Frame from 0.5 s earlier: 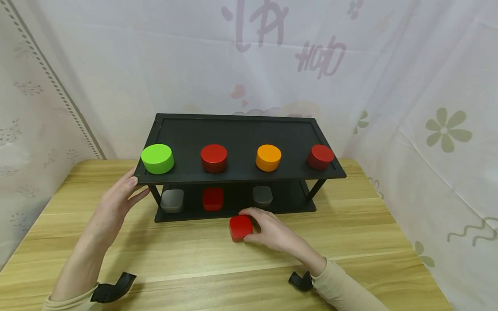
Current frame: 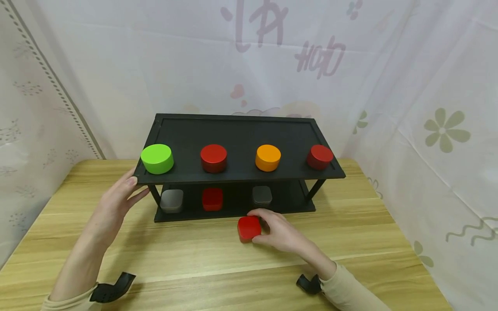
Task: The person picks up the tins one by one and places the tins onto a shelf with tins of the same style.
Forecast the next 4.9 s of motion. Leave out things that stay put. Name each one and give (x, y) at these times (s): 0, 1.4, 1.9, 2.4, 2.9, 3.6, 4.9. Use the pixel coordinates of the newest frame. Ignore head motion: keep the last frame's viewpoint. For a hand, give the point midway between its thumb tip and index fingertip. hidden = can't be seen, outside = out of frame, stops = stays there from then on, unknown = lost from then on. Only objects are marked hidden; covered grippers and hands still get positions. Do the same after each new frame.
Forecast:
red square tin: (250, 228) (286, 217) (295, 208) (300, 203) (301, 200) (300, 196) (298, 195)
right hand: (243, 229) (281, 218) (291, 208) (295, 202) (297, 199) (295, 193) (295, 193)

